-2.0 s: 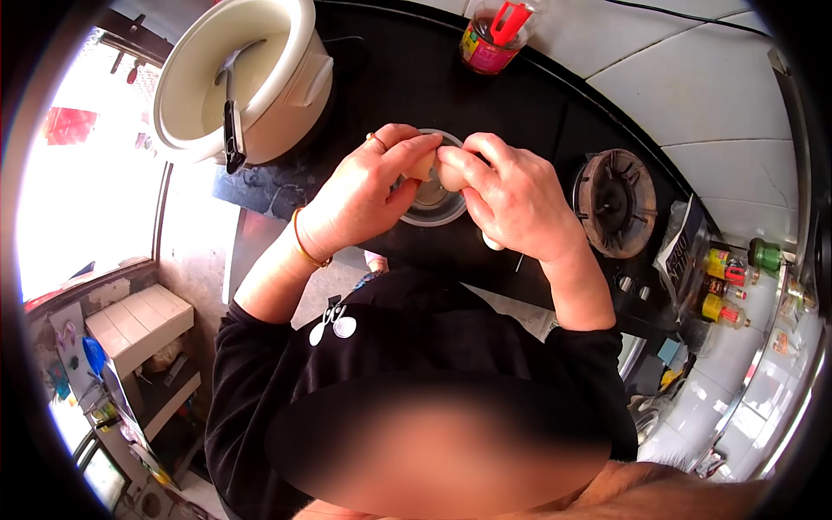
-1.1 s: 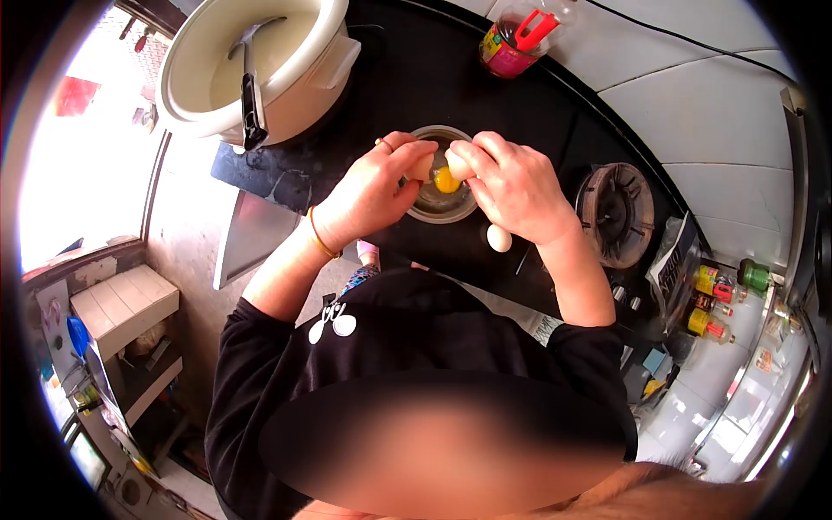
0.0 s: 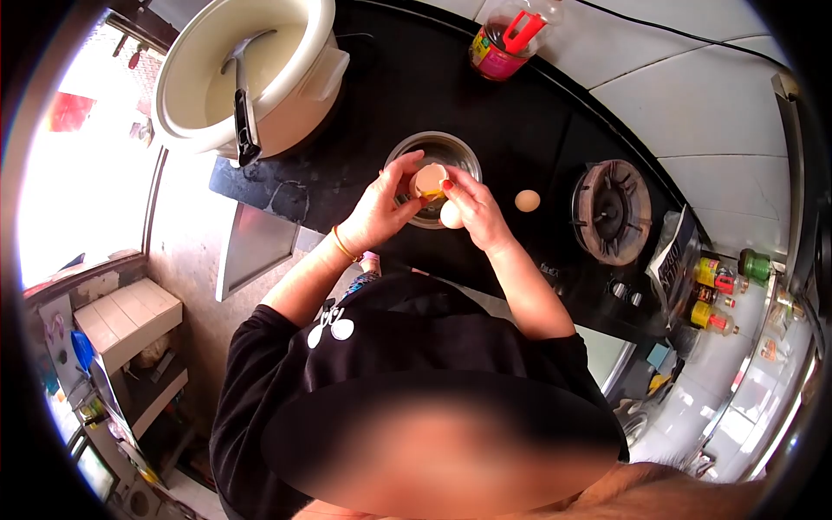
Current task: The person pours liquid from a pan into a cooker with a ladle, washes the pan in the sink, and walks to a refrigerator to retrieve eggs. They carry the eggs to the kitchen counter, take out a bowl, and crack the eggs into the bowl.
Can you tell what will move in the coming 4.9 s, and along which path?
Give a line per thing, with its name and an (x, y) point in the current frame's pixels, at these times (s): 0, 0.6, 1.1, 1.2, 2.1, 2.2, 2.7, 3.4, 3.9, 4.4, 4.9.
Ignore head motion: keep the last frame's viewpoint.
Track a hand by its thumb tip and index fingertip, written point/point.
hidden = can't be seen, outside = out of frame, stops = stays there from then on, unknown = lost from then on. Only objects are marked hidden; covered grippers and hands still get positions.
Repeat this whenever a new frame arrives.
light brown egg: (430, 179) (421, 192) (355, 144) (353, 143) (380, 153) stops
pale beige egg: (451, 214) (457, 223) (460, 225) (461, 226) (468, 230) (467, 232) (471, 195) (478, 174) (462, 182) (438, 185) (435, 186)
brown egg: (526, 200) (526, 200) (524, 199) (523, 198) (457, 196) (454, 197) (435, 190) (434, 185) (414, 206) (417, 198) (416, 199)
left hand: (422, 203)/(424, 159) (413, 210)/(427, 171) (363, 153)/(348, 129) (360, 151)/(346, 127) (443, 207)/(452, 177) (442, 205)/(452, 182) (420, 187)/(435, 183) (413, 178)/(434, 183) (420, 185)/(434, 182) (428, 196)/(429, 171) (426, 196)/(426, 173)
right hand: (445, 183)/(436, 169) (452, 188)/(439, 168) (520, 205)/(523, 177) (522, 208)/(523, 181) (452, 214)/(459, 186) (450, 216)/(456, 189) (487, 180)/(466, 174) (480, 176)/(481, 152) (480, 168)/(465, 166) (443, 195)/(442, 171) (441, 196)/(439, 172)

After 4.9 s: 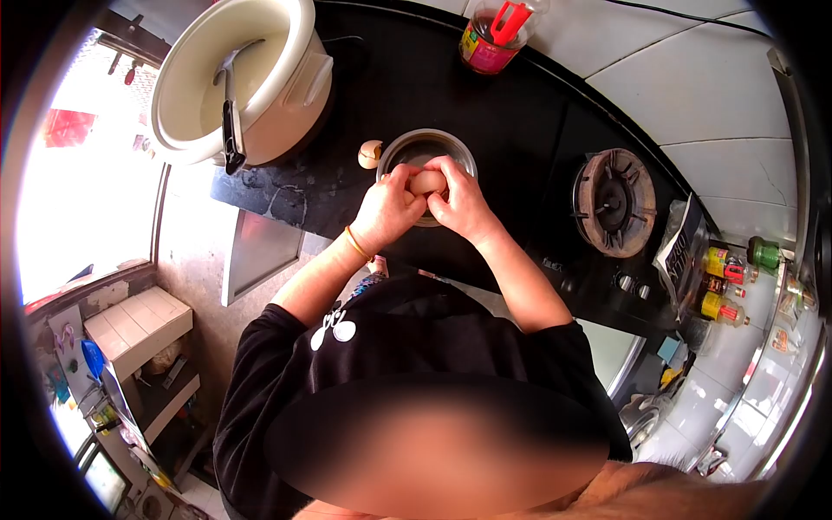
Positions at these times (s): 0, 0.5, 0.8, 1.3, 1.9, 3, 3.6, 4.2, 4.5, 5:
pale beige egg: (426, 183) (423, 175) (449, 158) (432, 174) (425, 193) (442, 178) (425, 186) (337, 162) (335, 160) (326, 160)
brown egg: (407, 198) (397, 188) (388, 178) (389, 199) (392, 211) (386, 204) (388, 218) (353, 205) (337, 199) (314, 191)
off-white egg: (493, 237) (493, 237) (493, 237) (493, 237) (493, 237) (493, 237) (493, 237) (493, 237) (491, 234) (498, 216)
left hand: (418, 194)/(417, 171) (407, 185)/(411, 161) (406, 175)/(415, 134) (401, 178)/(412, 169) (403, 189)/(411, 184) (393, 181)/(412, 178) (398, 193)/(413, 185) (333, 166)/(333, 160) (336, 163)/(329, 154) (308, 175)/(315, 171)
right hand: (433, 193)/(429, 169) (457, 186)/(437, 161) (486, 184)/(480, 137) (448, 189)/(449, 161) (429, 214)/(425, 168) (447, 194)/(444, 159) (432, 198)/(429, 165) (493, 235)/(499, 204) (488, 245)/(489, 218) (491, 221)/(497, 200)

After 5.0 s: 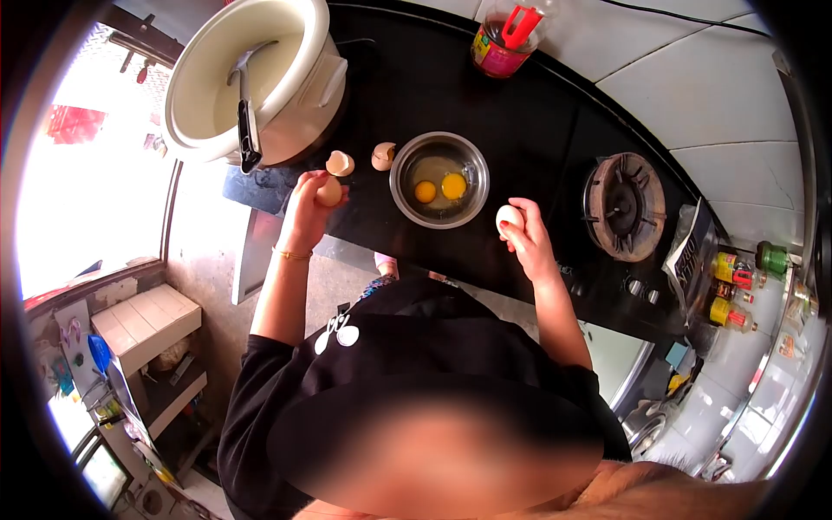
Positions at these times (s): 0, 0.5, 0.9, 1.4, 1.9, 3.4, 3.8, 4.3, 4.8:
brown egg: (328, 191) (432, 190) (427, 190) (420, 190) (415, 196) hidden hidden (397, 173) (411, 210)
off-white egg: (510, 218) (500, 176) (483, 173) (471, 174) (447, 182) (432, 178) (437, 176) (452, 161) (439, 180)
left hand: (322, 175)/(329, 172) (415, 175)/(437, 177) (409, 176)/(431, 179) (407, 173)/(426, 173) (435, 196)/(440, 166) (428, 187)/(430, 167) (416, 185)/(426, 162) (408, 171)/(425, 138) (417, 187)/(436, 183)
right hand: (503, 223)/(509, 203) (487, 191)/(513, 153) (493, 170)/(484, 148) (489, 168)/(472, 147) (455, 183)/(446, 171) (441, 188)/(440, 168) (457, 190)/(442, 164) (481, 187)/(474, 148) (447, 192)/(442, 159)

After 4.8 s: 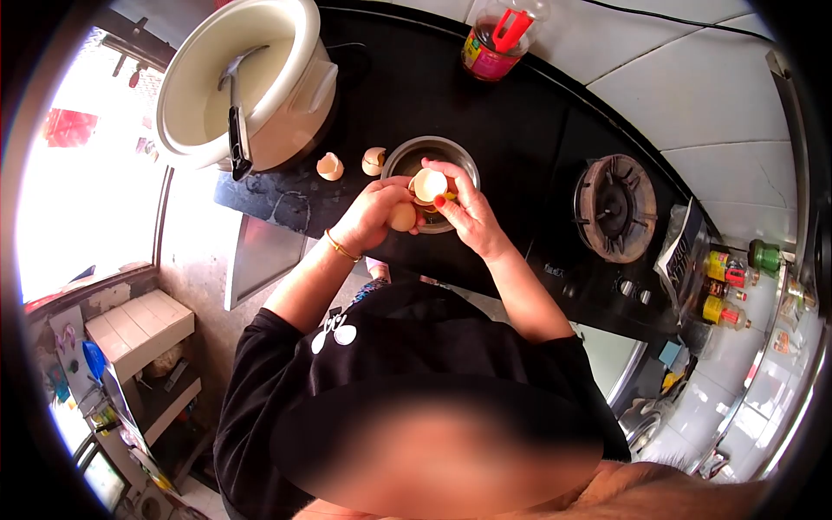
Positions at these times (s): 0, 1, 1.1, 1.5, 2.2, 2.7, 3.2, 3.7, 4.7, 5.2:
brown egg: (402, 216) (326, 238) (312, 234) (295, 212) (299, 190) (314, 190) (413, 192) (424, 197) (426, 190) (427, 187)
off-white egg: (429, 186) (351, 205) (341, 204) (340, 190) (357, 195) stops
left hand: (407, 193)/(426, 188) (316, 215)/(333, 210) (304, 228)/(312, 214) (302, 217)/(290, 198) (307, 201)/(291, 173) (326, 199)/(307, 169) (397, 190)/(413, 177) (417, 206)/(422, 182) (423, 198)/(424, 181) (426, 195)/(427, 178)
right hand: (437, 197)/(432, 164) (354, 218)/(348, 191) (346, 213)/(339, 194) (343, 199)/(336, 169) (369, 201)/(366, 160) (396, 201)/(393, 161) (427, 201)/(417, 173) (431, 205)/(430, 182) (433, 198)/(429, 178) (427, 196)/(429, 174)

